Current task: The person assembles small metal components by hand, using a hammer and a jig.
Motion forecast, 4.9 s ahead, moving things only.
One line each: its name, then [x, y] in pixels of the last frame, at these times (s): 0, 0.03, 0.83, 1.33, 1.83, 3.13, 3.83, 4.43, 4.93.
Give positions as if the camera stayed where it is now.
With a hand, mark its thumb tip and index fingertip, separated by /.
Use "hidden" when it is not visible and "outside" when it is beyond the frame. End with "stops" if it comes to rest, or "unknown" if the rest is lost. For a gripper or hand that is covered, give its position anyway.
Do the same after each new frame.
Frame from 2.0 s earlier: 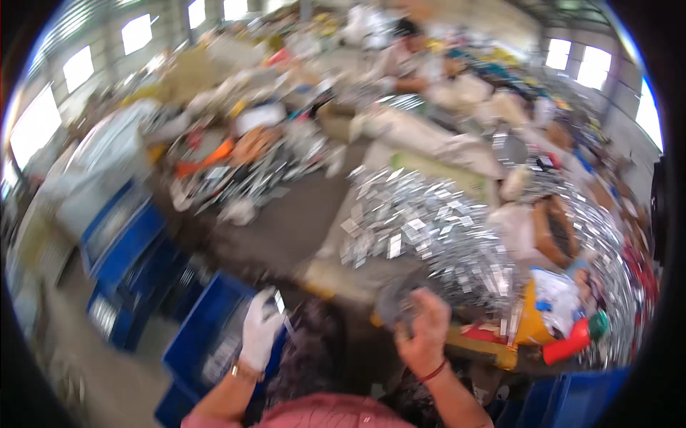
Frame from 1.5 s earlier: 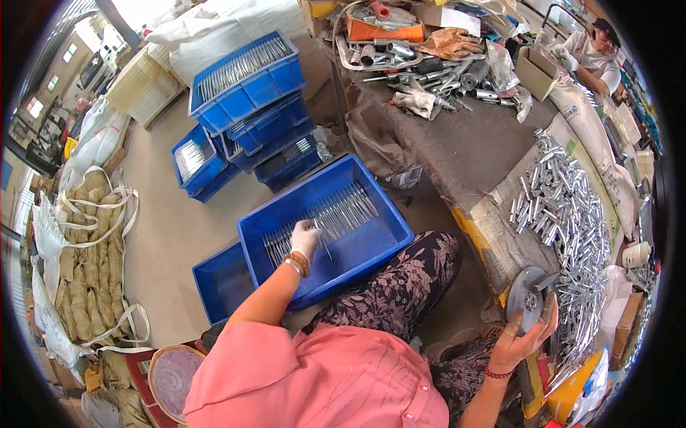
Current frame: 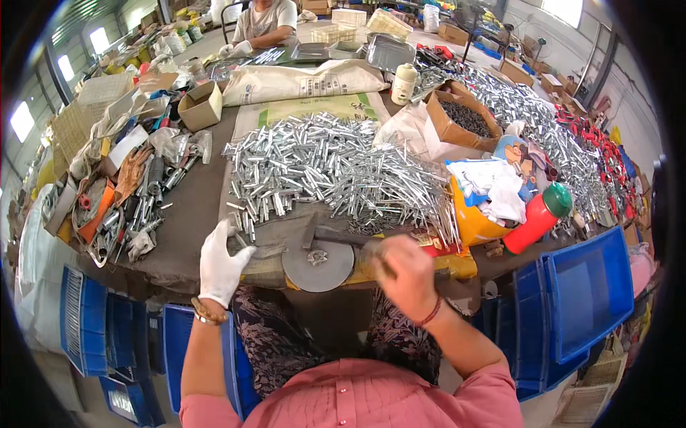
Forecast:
thin silver metal rod: hidden hidden [364, 224] [324, 276] [320, 275] [332, 282] [314, 279] stops
left hand: [251, 251]/[230, 222] [255, 254]/[233, 225] [305, 282]/[297, 275] [303, 283]/[298, 274] [300, 285]/[297, 275] [309, 288]/[304, 284] stops
right hand: [372, 264]/[376, 254] [378, 253]/[381, 245] [374, 232]/[374, 228] [347, 279]/[345, 275] [343, 280]/[340, 277] [376, 233]/[381, 226] [316, 283]/[317, 278] [326, 275]/[326, 269] [325, 277]/[322, 273]

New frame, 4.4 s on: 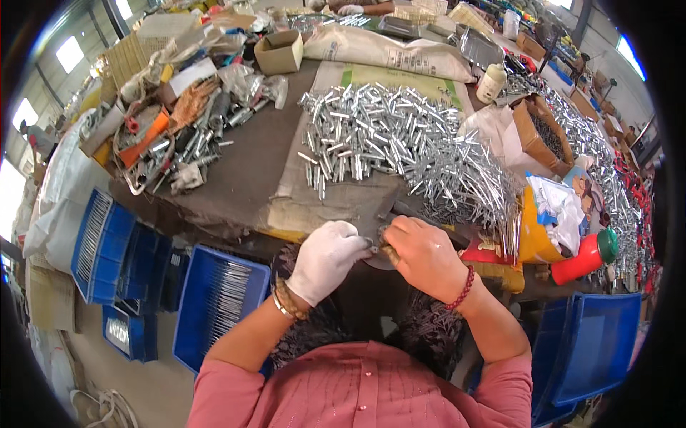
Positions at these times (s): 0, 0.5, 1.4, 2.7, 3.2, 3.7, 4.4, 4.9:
small dark hammer: [413, 216] [413, 216] [413, 216] [410, 249] [409, 238] stops
short silver socket sleeve: [370, 247] [371, 251] hidden [368, 252] [369, 257] [367, 259] [229, 304] [220, 308]
thin silver metal rod: [379, 248] [379, 254] hidden [395, 259] [388, 269] [376, 291] [243, 315] hidden
left hand: [363, 255]/[364, 247] [365, 257]/[362, 251] [365, 257]/[358, 252] [363, 260]/[366, 253] [365, 260]/[367, 247] [355, 275]/[348, 244] [235, 306]/[222, 301] [224, 305]/[215, 307]
right hand: [390, 252]/[392, 246] [389, 254]/[389, 249] [381, 258]/[381, 253] [427, 275]/[413, 246] [404, 285]/[409, 277] [375, 312]/[374, 302] [418, 253]/[416, 241] [422, 255]/[419, 235]

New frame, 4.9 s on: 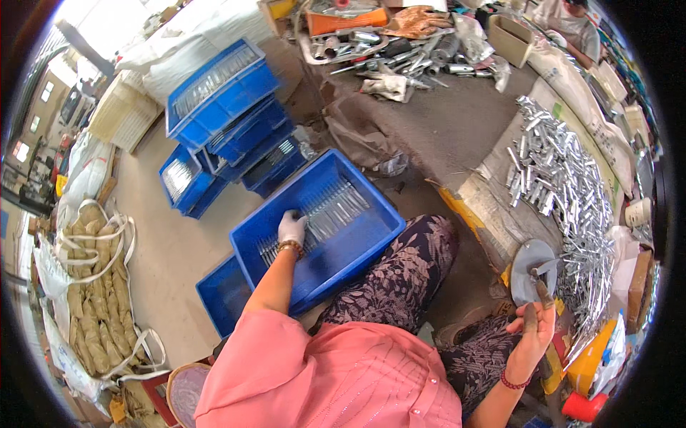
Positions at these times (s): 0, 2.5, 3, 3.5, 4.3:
left hand: [306, 218]/[294, 212] [516, 269]/[515, 260] [514, 270]/[515, 264] [511, 281]/[510, 274] [498, 281]/[504, 272]

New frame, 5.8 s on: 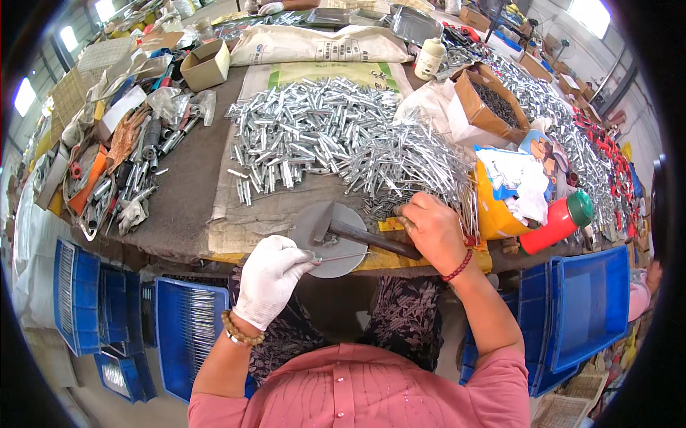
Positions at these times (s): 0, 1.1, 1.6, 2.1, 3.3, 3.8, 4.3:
thin silver metal rod: [343, 257] [336, 258] [327, 255] [325, 252] [325, 258] [328, 254] [333, 249]
right hand: [406, 219]/[405, 215] [338, 261]/[339, 253] [335, 257]/[333, 249] [333, 256]/[330, 248] [337, 255]/[332, 250] [332, 253]/[335, 247] [344, 247]/[343, 240]

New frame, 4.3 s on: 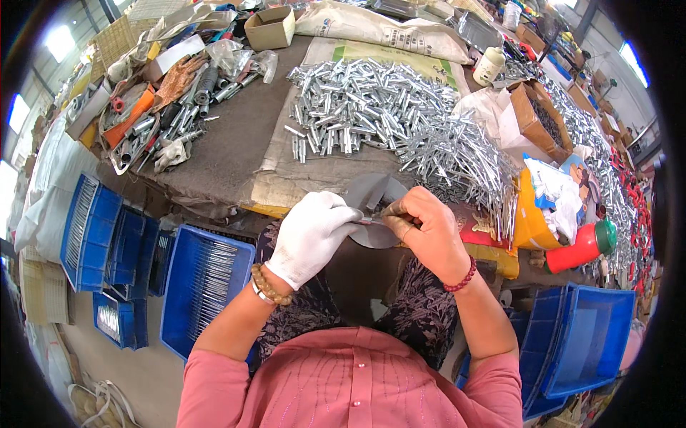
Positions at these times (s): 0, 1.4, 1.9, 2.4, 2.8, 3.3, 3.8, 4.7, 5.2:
small dark hammer: [390, 198] [405, 214] [410, 205] [415, 218] [401, 230] [394, 229] [407, 213] stops
short silver socket sleeve: [361, 220] hidden [360, 228] [361, 226] [362, 228] [360, 230] [362, 237] [231, 258] [202, 297]
thin silver metal rod: [378, 223] hidden [389, 234] [383, 232] [384, 234] [380, 236] [379, 250] [253, 279] hidden
left hand: [351, 231]/[356, 218] [373, 221]/[364, 217] [361, 232]/[356, 228] [355, 229]/[354, 226] [354, 234]/[356, 227] [354, 235]/[356, 227] [355, 237]/[356, 225] [239, 267]/[227, 256] [209, 296]/[201, 295]
right hand: [390, 222]/[391, 215] [403, 213]/[411, 207] [419, 224]/[420, 203] [431, 241]/[423, 219] [419, 251]/[404, 228] [413, 252]/[400, 231] [393, 266]/[400, 258] [414, 243]/[411, 220] [421, 234]/[417, 216]

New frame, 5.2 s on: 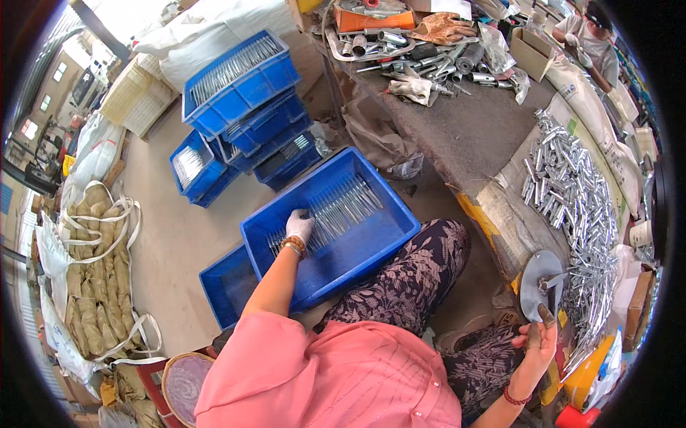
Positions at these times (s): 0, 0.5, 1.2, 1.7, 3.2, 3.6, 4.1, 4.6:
short silver socket sleeve: hidden hidden [510, 165] [524, 265] [518, 283] [523, 284] [518, 285] [516, 286]
thin silver metal rod: hidden hidden hidden hidden [560, 313] [537, 304] [526, 299] [525, 297]
left hand: [313, 218]/[305, 211] [356, 169]/[353, 165] [507, 175]/[511, 158] [517, 263]/[536, 252] [516, 288]/[518, 281] [514, 286]/[519, 278] [511, 285]/[519, 277] [508, 282]/[517, 277]
right hand: [537, 324]/[542, 308] [518, 329]/[519, 317] [511, 347]/[510, 341] [562, 350]/[577, 344] [553, 313]/[558, 307] [536, 325]/[540, 317] [528, 317]/[529, 315] [531, 313]/[529, 311]

